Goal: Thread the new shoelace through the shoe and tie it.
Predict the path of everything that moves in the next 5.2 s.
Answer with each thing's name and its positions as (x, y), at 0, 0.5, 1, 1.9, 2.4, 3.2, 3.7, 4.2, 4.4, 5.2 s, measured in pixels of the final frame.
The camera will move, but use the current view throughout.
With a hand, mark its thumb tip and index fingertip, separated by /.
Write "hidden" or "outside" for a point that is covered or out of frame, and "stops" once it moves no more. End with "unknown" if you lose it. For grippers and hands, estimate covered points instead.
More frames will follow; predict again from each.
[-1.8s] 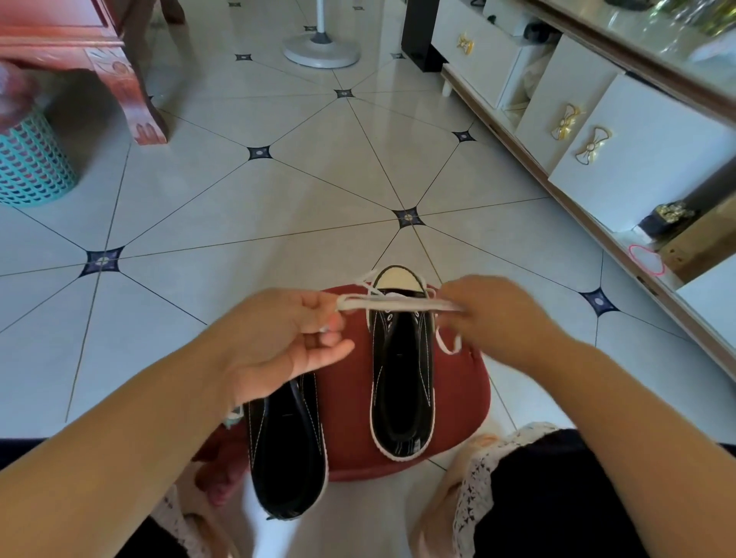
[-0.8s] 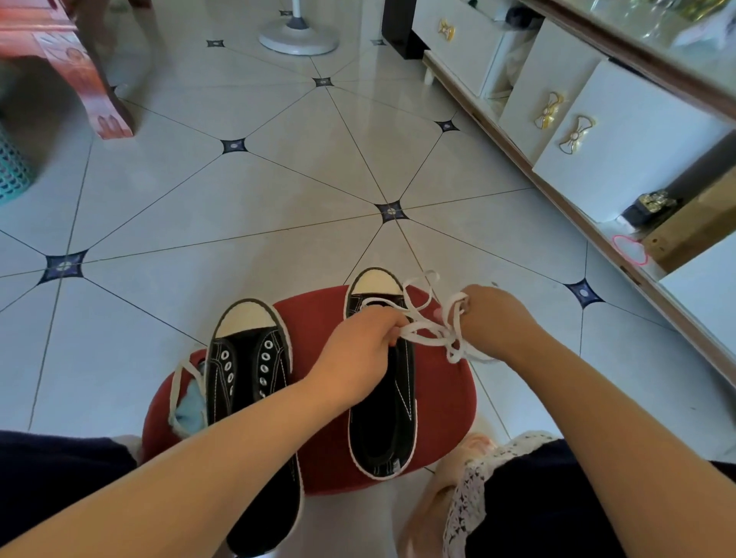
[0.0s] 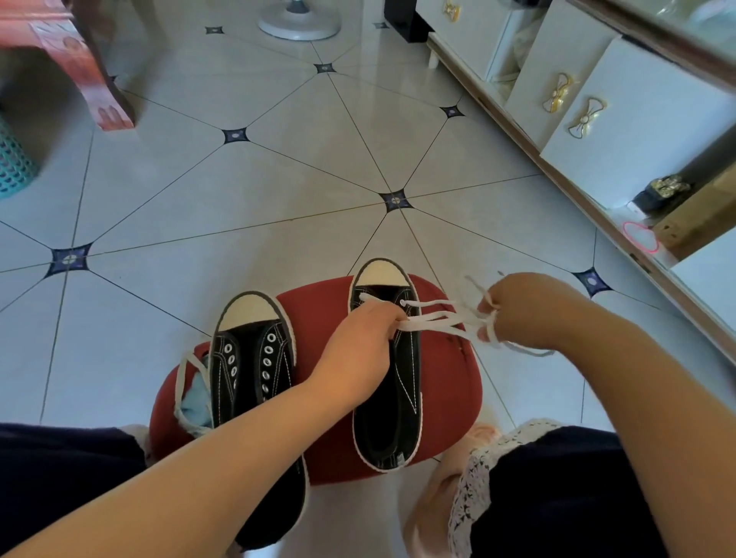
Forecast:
white flat shoelace: (454, 319) (412, 321) (432, 322) (378, 292) (425, 304) (401, 296) (392, 279) (391, 288) (393, 290) (398, 282)
left hand: (387, 315)/(407, 306) (382, 322)/(405, 316) (383, 319)/(408, 302) (362, 263)/(383, 266) (327, 189)/(342, 198) (381, 292)/(391, 294) (394, 296)/(391, 295) (404, 317)/(406, 307) (400, 313)/(406, 303) (377, 264)/(385, 283)
right hand: (486, 317)/(486, 318) (426, 320)/(429, 315) (405, 289)/(428, 304) (379, 264)/(368, 293) (464, 204)/(459, 211) (423, 297)/(419, 296) (417, 300)/(418, 301) (412, 311)/(417, 308) (410, 311)/(412, 307) (412, 309)/(425, 297)

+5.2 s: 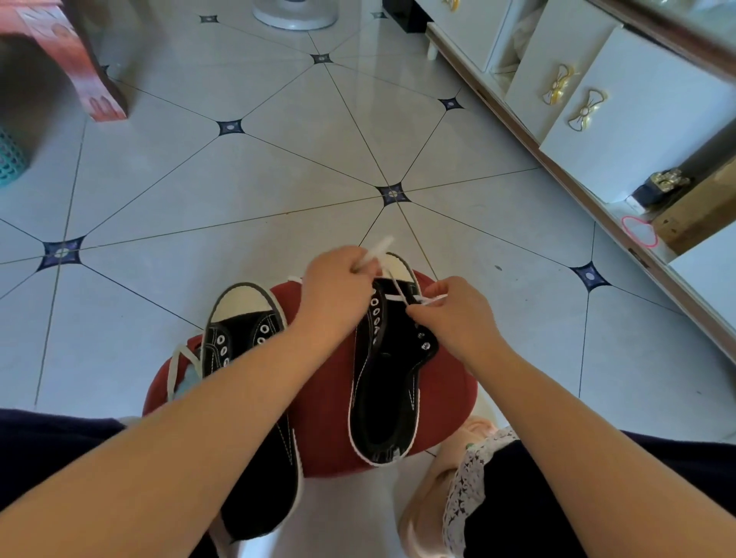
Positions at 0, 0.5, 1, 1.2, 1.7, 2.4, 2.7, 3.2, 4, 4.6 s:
white flat shoelace: (393, 276) (388, 284) (397, 298) (372, 283) (371, 290) (371, 289) (374, 291) (375, 291) (387, 307) (365, 311)
left hand: (371, 257)/(379, 277) (380, 275)/(394, 282) (308, 204)/(331, 195) (356, 263)/(363, 258) (360, 295)/(361, 290) (362, 300)/(359, 303) (375, 294)/(373, 294) (362, 306)/(345, 289) (364, 303)/(353, 291) (360, 300)/(364, 285)
right hand: (407, 304)/(421, 292) (371, 285)/(361, 270) (451, 250)/(447, 228) (390, 291)/(406, 308) (393, 313)/(380, 310) (381, 310)/(373, 298) (380, 308)/(376, 314) (400, 274)/(383, 279) (392, 320)/(427, 333) (338, 378)/(369, 395)

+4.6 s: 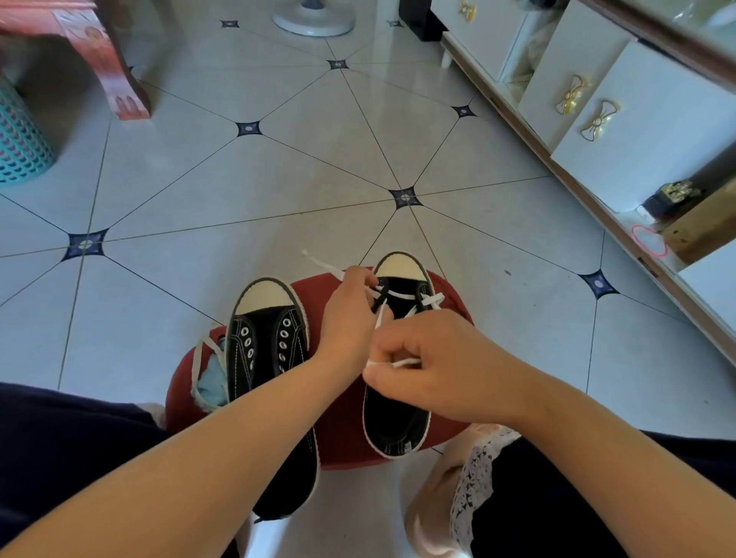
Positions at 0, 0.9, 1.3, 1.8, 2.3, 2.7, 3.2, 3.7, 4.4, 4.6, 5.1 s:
white flat shoelace: (391, 301) (376, 328) (383, 320) (380, 308) (384, 317) (419, 371) (388, 325) (442, 370) (413, 361) (425, 362) (442, 402)
black canvas sneaker with white toe cap: (398, 353) (383, 370) (383, 371) (384, 368) (388, 365) (385, 364) (387, 365) (385, 365) (386, 366) (387, 369) (393, 370)
left hand: (380, 295)/(384, 280) (394, 337)/(406, 321) (402, 319)/(419, 304) (418, 340)/(362, 311) (382, 332)/(355, 302) (379, 336)/(350, 303) (384, 334)/(352, 309) (378, 336)/(346, 307) (380, 338)/(345, 308) (383, 343)/(348, 313) (387, 344)/(352, 316)
right hand: (364, 363)/(394, 380) (379, 346)/(402, 330) (388, 319)/(395, 308) (380, 305)/(379, 313) (376, 329)/(388, 340) (443, 413)/(461, 416) (365, 322)/(390, 327) (426, 393)/(464, 395) (367, 324)/(395, 337) (396, 341)/(421, 338) (423, 415)/(448, 417)

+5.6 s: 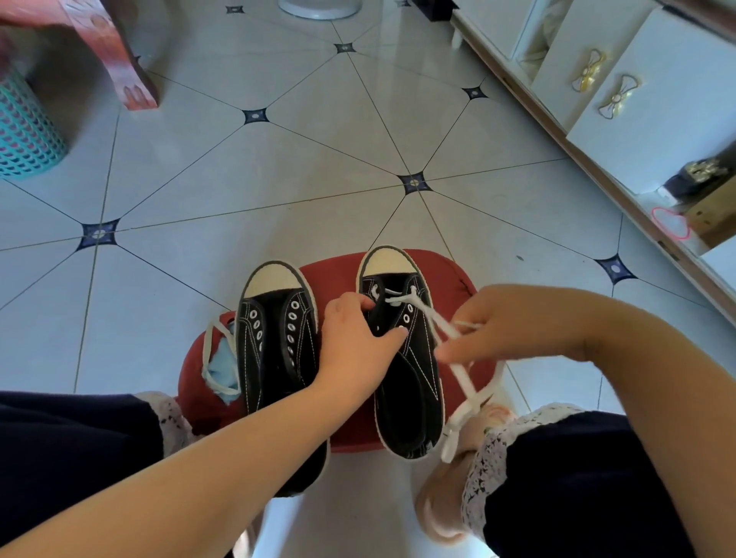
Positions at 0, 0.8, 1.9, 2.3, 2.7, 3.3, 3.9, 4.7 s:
white flat shoelace: (455, 362) (466, 359) (469, 356) (453, 358) (435, 375) (433, 376) stops
left hand: (403, 321)/(377, 301) (375, 307)/(396, 280) (392, 314)/(383, 290) (378, 317)/(377, 292) (370, 323)/(372, 295) (378, 315)/(373, 294) (361, 320)/(366, 297) (362, 320)/(366, 299)
right hand: (429, 358)/(483, 369) (423, 320)/(437, 317) (469, 248)/(469, 257) (416, 262)/(399, 269) (391, 289)/(381, 291) (393, 293)/(385, 301) (388, 295)/(378, 299) (387, 296)/(377, 301)

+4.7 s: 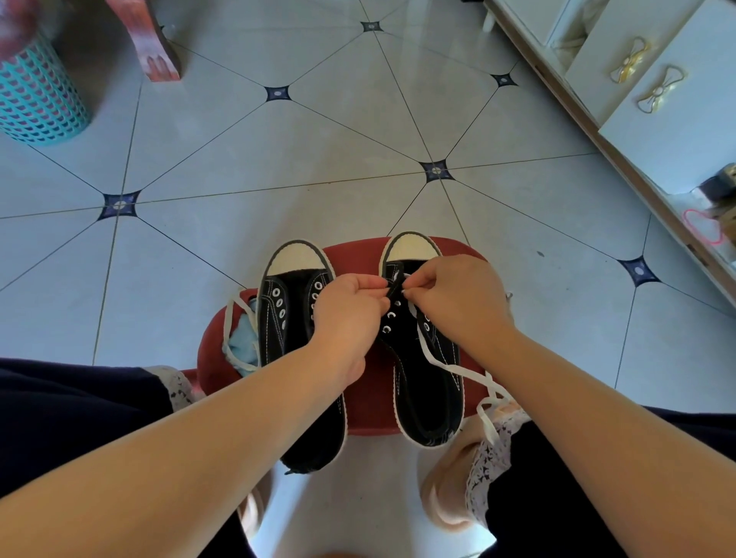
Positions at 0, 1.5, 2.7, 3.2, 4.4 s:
white flat shoelace: (449, 367) (426, 334) (423, 317) (445, 316) (429, 330)
left hand: (385, 304)/(390, 283) (401, 272)/(386, 289) (379, 213)/(385, 230) (385, 248)/(387, 249) (393, 288)/(403, 267)
right hand: (412, 281)/(400, 286) (418, 287)/(426, 255) (413, 294)/(427, 252) (470, 255)/(465, 239) (430, 268)/(420, 268)

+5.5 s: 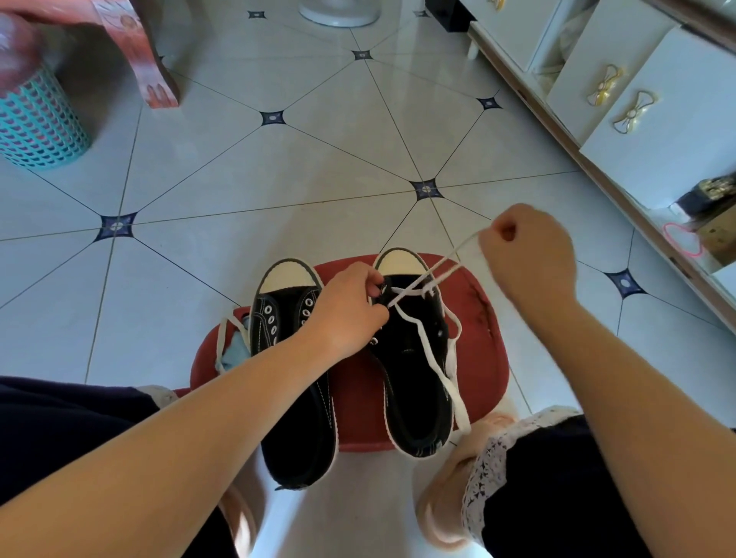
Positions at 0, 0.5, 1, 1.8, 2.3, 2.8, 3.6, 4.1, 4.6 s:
white flat shoelace: (435, 311) (431, 315) (441, 313) (448, 325) (447, 327) (448, 331) (458, 322) (454, 328) (467, 327)
left hand: (379, 305)/(384, 278) (377, 305)/(383, 274) (378, 301)/(395, 280) (416, 299)/(411, 297) (413, 303)/(411, 304) (413, 302)/(410, 302) (412, 305)/(412, 314) stops
right hand: (490, 228)/(485, 233) (442, 242)/(439, 252) (480, 225)/(479, 235) (434, 282)/(428, 288) (433, 284)/(429, 265) (424, 277)/(430, 260) (501, 225)/(498, 230) (476, 261)/(465, 265) (512, 223)/(517, 225)

